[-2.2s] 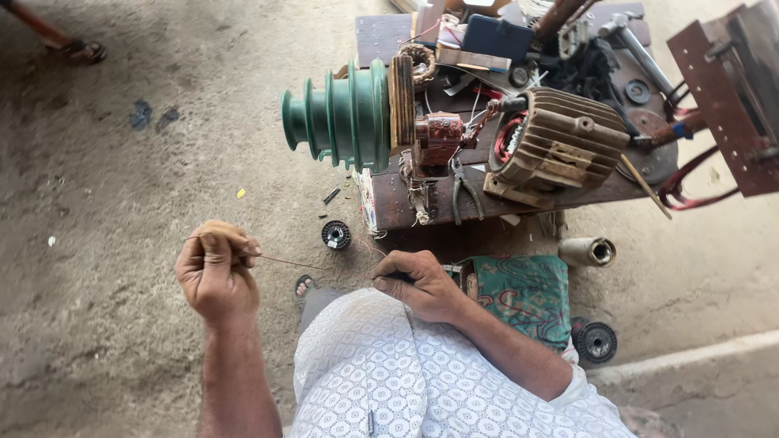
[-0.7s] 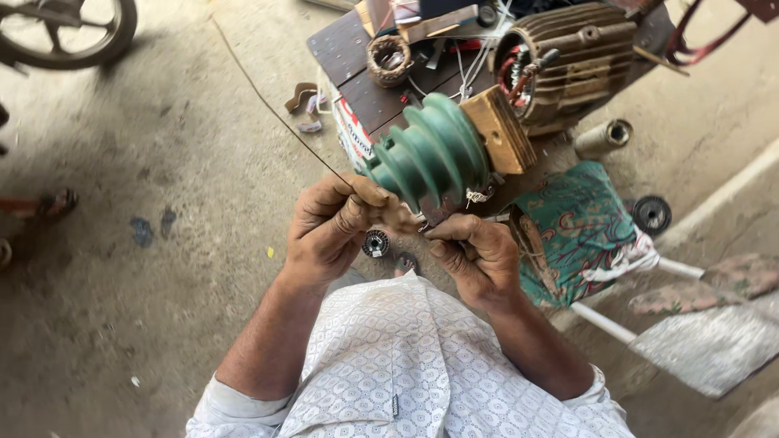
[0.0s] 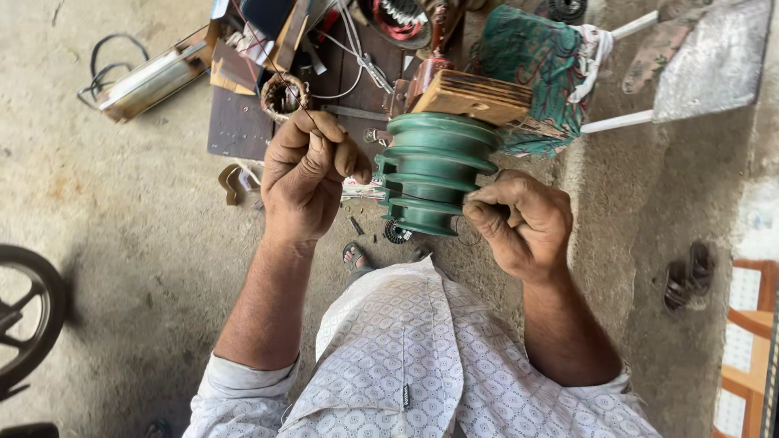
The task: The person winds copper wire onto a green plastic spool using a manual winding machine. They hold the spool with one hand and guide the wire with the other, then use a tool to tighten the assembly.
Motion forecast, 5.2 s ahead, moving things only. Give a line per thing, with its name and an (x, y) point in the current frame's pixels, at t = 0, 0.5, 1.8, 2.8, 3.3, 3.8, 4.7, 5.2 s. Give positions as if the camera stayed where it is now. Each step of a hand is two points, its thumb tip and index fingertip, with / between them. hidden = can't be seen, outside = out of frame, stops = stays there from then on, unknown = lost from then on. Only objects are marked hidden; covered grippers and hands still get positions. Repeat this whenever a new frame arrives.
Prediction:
copper wire: (420, 200) (426, 197) (427, 175) (425, 207) (429, 196) (440, 194) (397, 186) (443, 213)
green stepped spool on wooden board: (436, 168) (436, 168) (424, 151) (436, 167) (454, 171) (451, 175) (462, 199) (460, 187)
left hand: (314, 133)/(333, 135) (326, 142)/(341, 146) (506, 60)/(498, 90) (501, 78)/(506, 109) (517, 75)/(526, 96) (524, 87)/(526, 112) (538, 88)/(534, 123) unknown
right hand: (471, 208)/(478, 201) (479, 208)/(489, 202) (466, 194)/(469, 186) (401, 202)/(397, 197) (336, 186)/(325, 194) (481, 195)/(488, 223) (454, 193)/(453, 191) (427, 189)/(421, 195)

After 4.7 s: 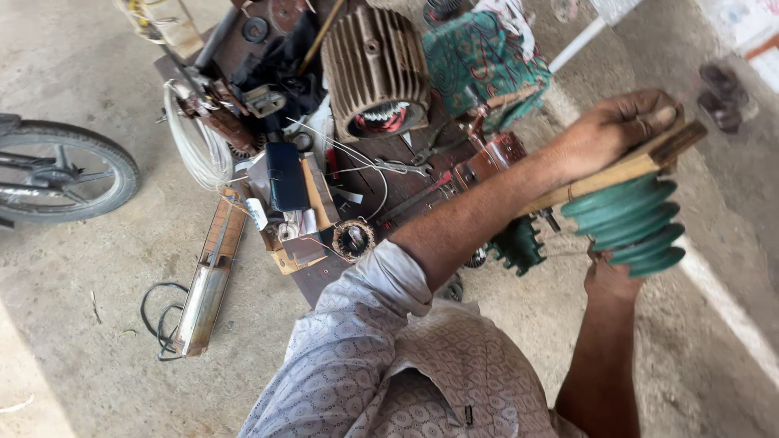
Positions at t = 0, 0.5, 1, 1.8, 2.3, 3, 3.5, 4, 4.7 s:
copper wire: (584, 252) (609, 237) (609, 233) (603, 236) (635, 238) (612, 235) (599, 235) (615, 233) (612, 227)
green stepped spool on wooden board: (621, 217) (614, 210) (608, 204) (607, 211) (632, 209) (624, 206) (619, 204) (615, 201) (610, 195)
right hand: (633, 222)/(625, 220) (576, 229)/(577, 237) (498, 258)/(494, 272) (591, 244)/(586, 241) (556, 295)/(572, 310) (549, 248)/(546, 267) (554, 249)/(545, 263) (492, 271)/(489, 282) (664, 203)/(660, 213)

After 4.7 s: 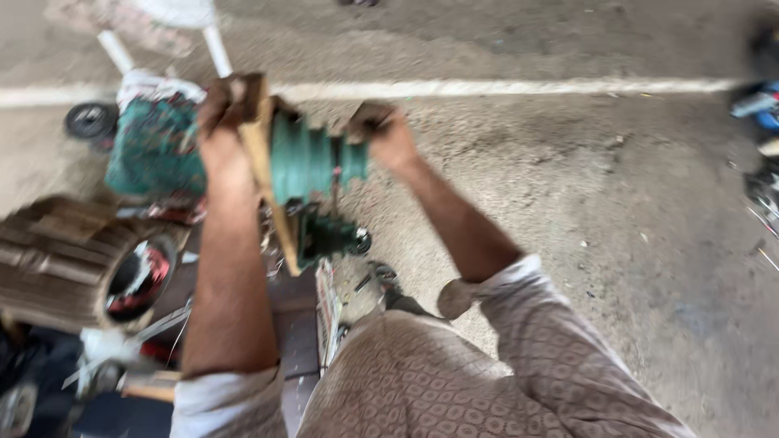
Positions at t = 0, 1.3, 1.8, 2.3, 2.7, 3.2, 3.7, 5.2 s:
copper wire: (336, 173) (343, 173) (354, 166) (347, 168) (337, 180) (335, 182) (336, 186) (343, 178)
green stepped spool on wooden board: (304, 161) (313, 153) (315, 151) (317, 150) (306, 153) (303, 153) (304, 157) (314, 159)
left hand: (242, 88)/(245, 89) (249, 81)/(275, 91) unknown
right hand: (339, 124)/(346, 131) (351, 261)/(363, 268) (356, 140)/(366, 134) (353, 294)/(356, 298) (340, 166)/(365, 151) (332, 153)/(354, 134) (331, 156)/(358, 138) (354, 229)/(372, 229)

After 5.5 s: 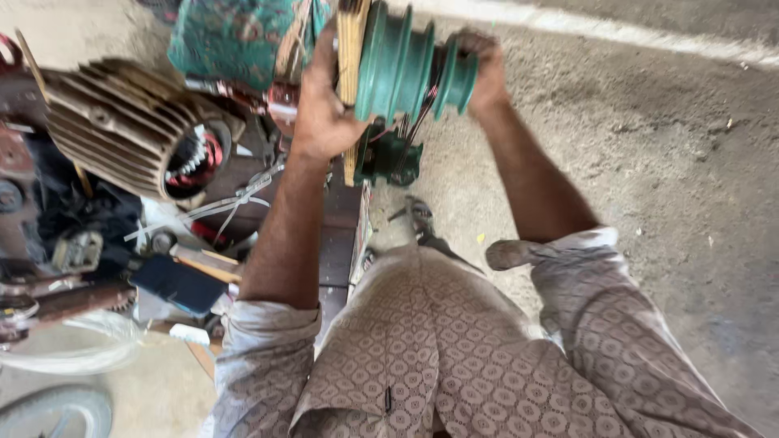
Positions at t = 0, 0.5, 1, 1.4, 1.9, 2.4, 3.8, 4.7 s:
left hand: (392, 93)/(347, 12) (377, 87)/(341, 11) (390, 94)/(354, 20) (369, 101)/(346, 23) (386, 94)/(362, 40) (390, 90)/(357, 28) (393, 92)/(356, 22) (383, 89)/(346, 10)
right hand: (442, 50)/(444, 36) (413, 165)/(440, 182) (399, 168)/(409, 181) (450, 63)/(484, 70) (404, 192)/(413, 205) (413, 165)/(411, 162) (422, 112)/(429, 120) (435, 19)/(443, 30)

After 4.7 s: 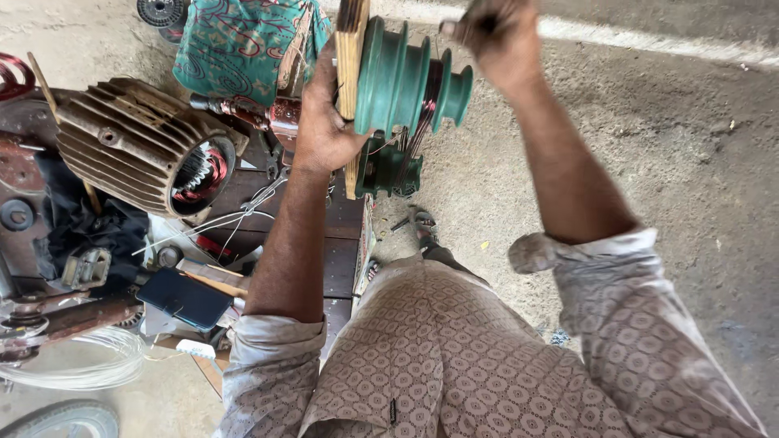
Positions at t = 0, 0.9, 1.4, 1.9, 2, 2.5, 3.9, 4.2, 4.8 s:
left hand: (387, 105)/(350, 30) (388, 110)/(355, 38) (385, 115)/(348, 36) (386, 112)/(349, 42) (386, 108)/(350, 37) (383, 111)/(347, 42) stops
right hand: (436, 34)/(445, 45) (444, 47)/(449, 38) (408, 222)/(426, 230) (417, 150)/(420, 155) (399, 206)/(406, 222) (449, 15)/(455, 21) (441, 158)/(459, 170) (430, 77)/(430, 87) (449, 120)/(469, 143)

